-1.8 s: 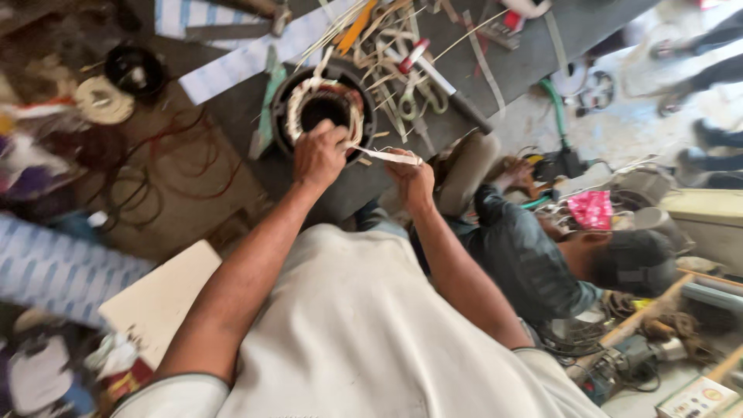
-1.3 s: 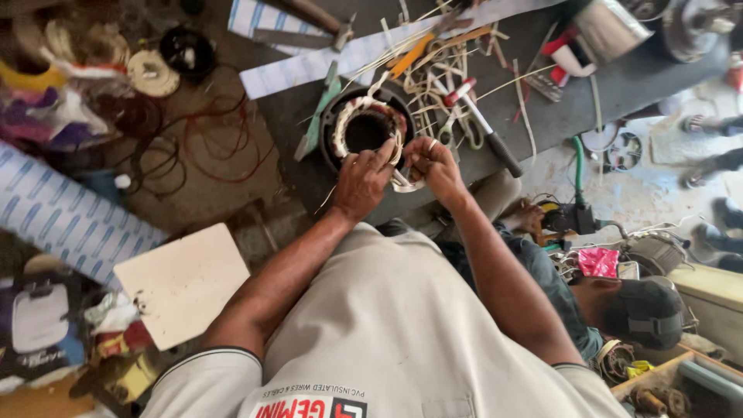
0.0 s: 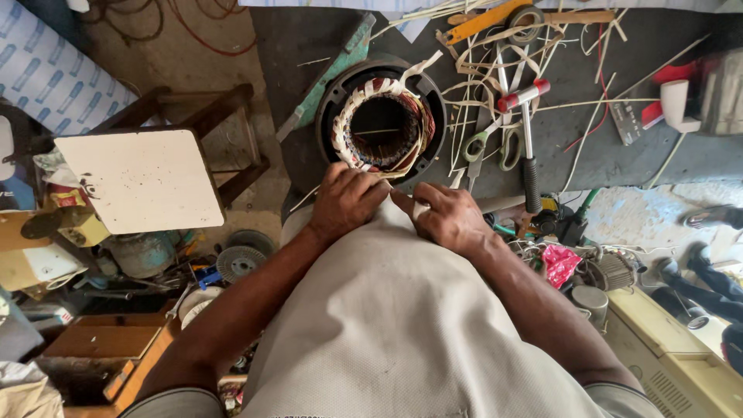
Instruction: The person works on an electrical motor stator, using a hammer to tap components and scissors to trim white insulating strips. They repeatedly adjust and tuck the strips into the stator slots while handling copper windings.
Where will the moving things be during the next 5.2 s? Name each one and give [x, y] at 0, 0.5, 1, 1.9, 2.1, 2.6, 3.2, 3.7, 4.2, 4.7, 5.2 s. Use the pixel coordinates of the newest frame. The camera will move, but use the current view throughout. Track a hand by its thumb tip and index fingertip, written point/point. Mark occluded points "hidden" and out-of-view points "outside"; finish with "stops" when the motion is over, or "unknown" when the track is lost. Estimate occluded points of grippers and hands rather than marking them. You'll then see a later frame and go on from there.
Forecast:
white cotton binding tape: [416, 209] [426, 154] [411, 165] [398, 189] [402, 190] [408, 182] [406, 181] [405, 182] [400, 182] [402, 180] [405, 176]
left hand: [377, 191]/[383, 185] [376, 198]/[386, 193] [380, 197]/[386, 194] [376, 196]/[378, 190] [373, 201]/[377, 195] [367, 198]/[375, 193] stops
right hand: [412, 206]/[398, 189] [411, 158]/[405, 155] [403, 174]/[392, 165] [391, 155]/[383, 158] [389, 150]/[383, 149] [389, 140]/[382, 141] [392, 132]/[386, 136] [393, 141]/[385, 142] [391, 142]/[382, 142] [393, 143]/[385, 140] [385, 138]/[378, 137]

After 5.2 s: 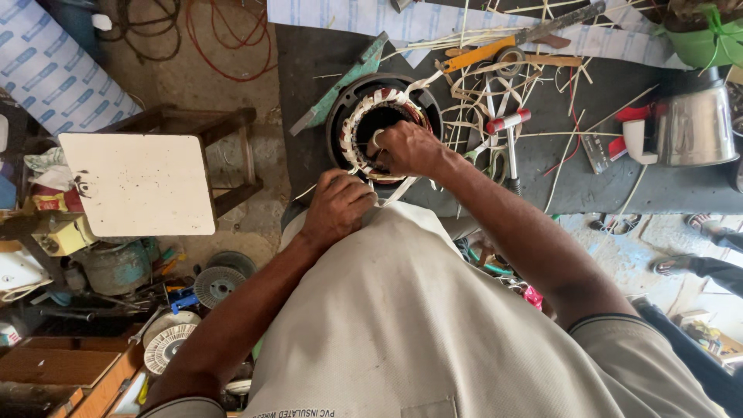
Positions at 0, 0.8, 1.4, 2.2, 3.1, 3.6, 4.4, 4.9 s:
white cotton binding tape: [401, 189] [401, 192] [401, 185] [441, 175] [400, 209] [393, 178] [408, 181] [425, 186]
left hand: [363, 204]/[373, 198] [366, 204]/[372, 197] [374, 203]/[379, 195] [364, 209]/[377, 198] [368, 202]/[378, 201] [367, 187]/[380, 184] [382, 168]/[397, 165] unknown
right hand: [383, 155]/[377, 154] [386, 156]/[377, 155] [396, 192]/[384, 183] [429, 180]/[423, 176] [434, 161]/[429, 154] [383, 191]/[384, 187] [405, 197]/[401, 188] [393, 187]/[392, 181]

